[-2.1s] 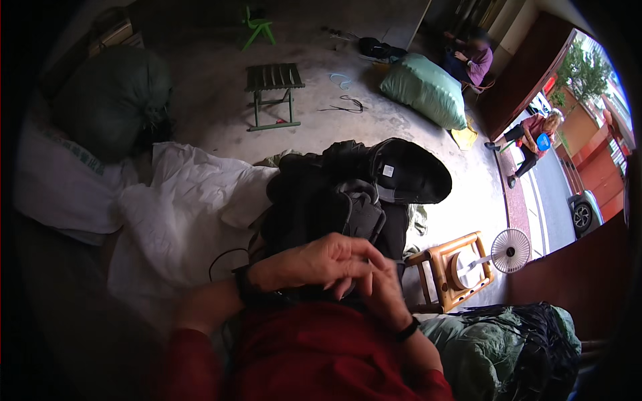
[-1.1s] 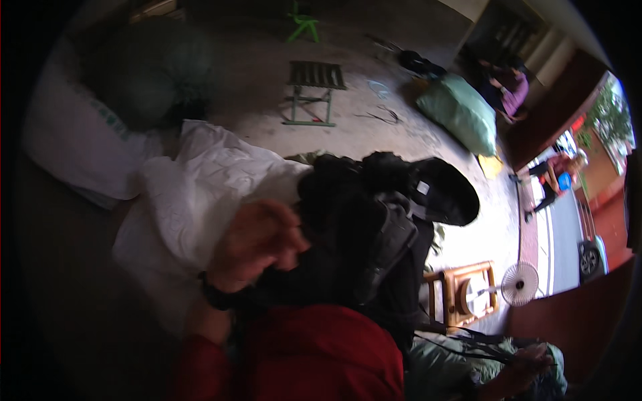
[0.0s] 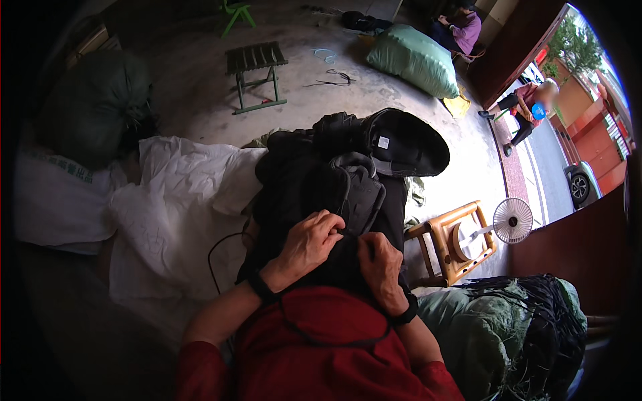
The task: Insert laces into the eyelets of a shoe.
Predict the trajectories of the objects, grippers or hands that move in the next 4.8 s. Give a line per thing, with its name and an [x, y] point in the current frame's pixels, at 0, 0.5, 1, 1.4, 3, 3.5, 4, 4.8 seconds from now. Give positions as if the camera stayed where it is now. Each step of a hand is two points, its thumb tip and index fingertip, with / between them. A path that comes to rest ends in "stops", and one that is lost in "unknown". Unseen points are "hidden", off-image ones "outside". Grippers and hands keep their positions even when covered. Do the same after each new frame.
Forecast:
black shoelace: [350, 235] [348, 233] [349, 235] [342, 232] [266, 244] [350, 235] [346, 236] [342, 234]
left hand: [339, 234]/[340, 227] [338, 235]/[340, 227] [345, 234]/[342, 229] [329, 224]/[322, 224] [57, 213]/[56, 200] [320, 214]/[322, 209] [324, 234]/[325, 227] [325, 229]/[323, 227]
right hand: [362, 241]/[366, 240] [361, 237]/[364, 237] [356, 233]/[363, 238] [361, 248]/[362, 240] [558, 258]/[557, 248] [390, 236]/[389, 234] [370, 247]/[371, 253] [364, 246]/[367, 250]

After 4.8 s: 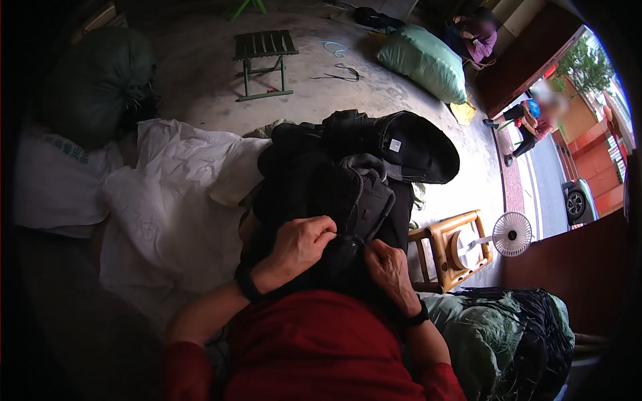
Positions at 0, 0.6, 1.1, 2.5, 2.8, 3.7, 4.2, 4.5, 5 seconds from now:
dark gray shoe upper: [356, 213] [364, 209] [365, 205] [367, 207] [368, 211] [366, 210] [375, 228] stops
black shoelace: [348, 238] [357, 241] [365, 233] [366, 230] [403, 252] [383, 243] [389, 204] [393, 197] [455, 248]
left hand: [332, 231]/[330, 229] [336, 239]/[339, 238] [346, 237]/[344, 236] [349, 243]/[349, 242] [343, 238]/[341, 240] [335, 227]/[336, 223] [386, 194]/[389, 191] [388, 204]/[393, 189] [360, 214]/[381, 204]
right hand: [368, 250]/[371, 254] [371, 250]/[375, 250] [373, 249]/[377, 240] [372, 234]/[372, 229] [502, 210]/[496, 200] [349, 267]/[342, 260] [400, 207]/[388, 197] [392, 206]/[377, 212] [560, 234]/[558, 225]

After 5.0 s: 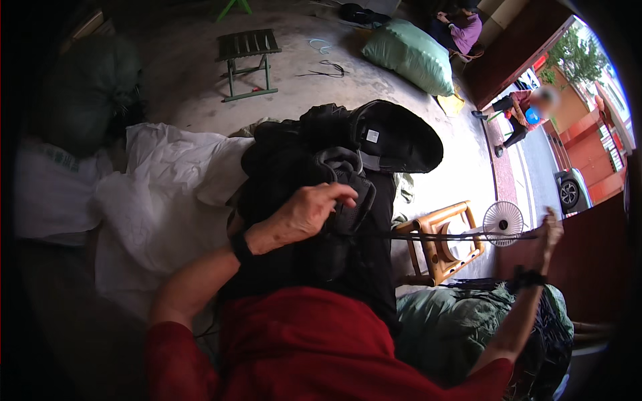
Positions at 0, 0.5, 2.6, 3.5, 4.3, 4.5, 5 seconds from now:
dark gray shoe upper: [341, 216] [337, 205] [330, 208] [327, 207] [331, 209] stops
black shoelace: [441, 237] [366, 243] [209, 212] [320, 226] [331, 230] stops
left hand: [333, 206]/[353, 195] [329, 255]/[334, 194] [67, 177]/[69, 169] [300, 218]/[297, 213] [313, 220]/[306, 221] [313, 224]/[310, 222] [309, 226]/[309, 220]
right hand: [549, 216]/[547, 207] [370, 235]/[365, 249] [356, 236]/[354, 237] [347, 231]/[351, 232] [354, 232]/[355, 232] [352, 233]/[354, 234] [353, 238]/[348, 226]

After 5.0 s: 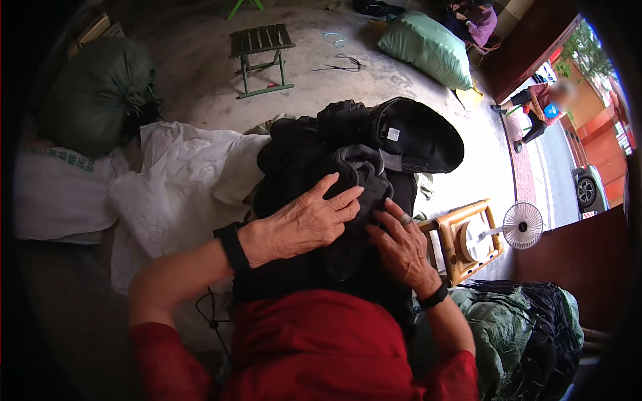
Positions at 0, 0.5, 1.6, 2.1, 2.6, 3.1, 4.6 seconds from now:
dark gray shoe upper: [356, 213] [362, 212] [357, 195] [361, 200] [362, 197] [357, 212] [360, 215]
black shoelace: [353, 235] [362, 230] [474, 207] [390, 231] [452, 185] [401, 213] [480, 218]
left hand: [330, 230]/[330, 223] [346, 226]/[344, 226] [364, 234]/[373, 231] [363, 242]/[376, 239] [363, 237]/[387, 200] [335, 220]/[333, 220] [333, 220]/[346, 216]
right hand: [375, 241]/[371, 229] [371, 238]/[379, 231] [561, 199]/[561, 194] [415, 229]/[410, 231] [532, 140]/[528, 137] [445, 233]/[444, 228] [595, 211]/[595, 202]

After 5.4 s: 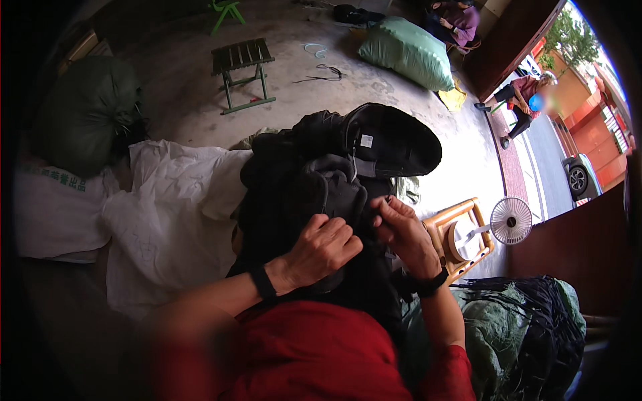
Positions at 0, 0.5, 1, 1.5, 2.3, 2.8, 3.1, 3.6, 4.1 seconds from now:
dark gray shoe upper: [336, 206] [328, 224] [329, 219] [323, 226] [328, 216] stops
black shoelace: [373, 216] [420, 207] [455, 201] [469, 199] [223, 216] [314, 232] [326, 233] [325, 232] [334, 233]
left hand: [346, 245]/[347, 246] [317, 190]/[322, 178] [361, 249]/[363, 223] [291, 152]/[302, 165] [73, 162]/[73, 163] [275, 205]/[282, 200] [303, 217]/[304, 215] [300, 220]/[296, 220] [310, 225]/[311, 229]
right hand: [381, 204]/[370, 207] [481, 123]/[460, 121] unknown

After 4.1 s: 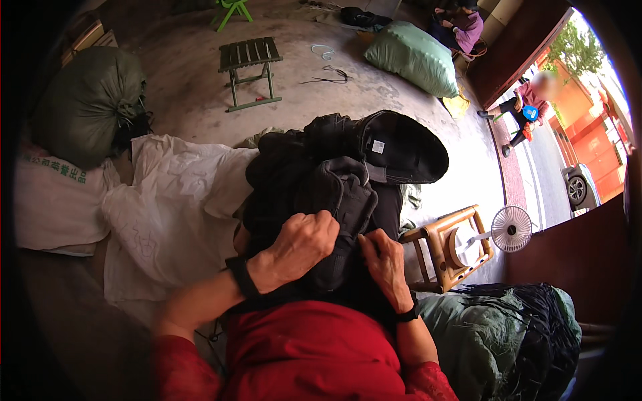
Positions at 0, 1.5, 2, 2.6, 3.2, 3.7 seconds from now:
dark gray shoe upper: [341, 221] [344, 229] [338, 229] [330, 236] [335, 228] [338, 237]
black shoelace: [345, 238] [461, 212] [374, 239] [351, 220] [444, 209] hidden
left hand: [321, 228]/[322, 233] [339, 246]/[344, 223] [325, 226]/[319, 223] [362, 207]/[358, 215] [325, 228]/[327, 228] [365, 217]/[371, 204]
right hand: [361, 242]/[367, 243] [616, 190]/[614, 187] [395, 229]/[390, 231] [350, 223]/[339, 221] [589, 201]/[591, 192] unknown

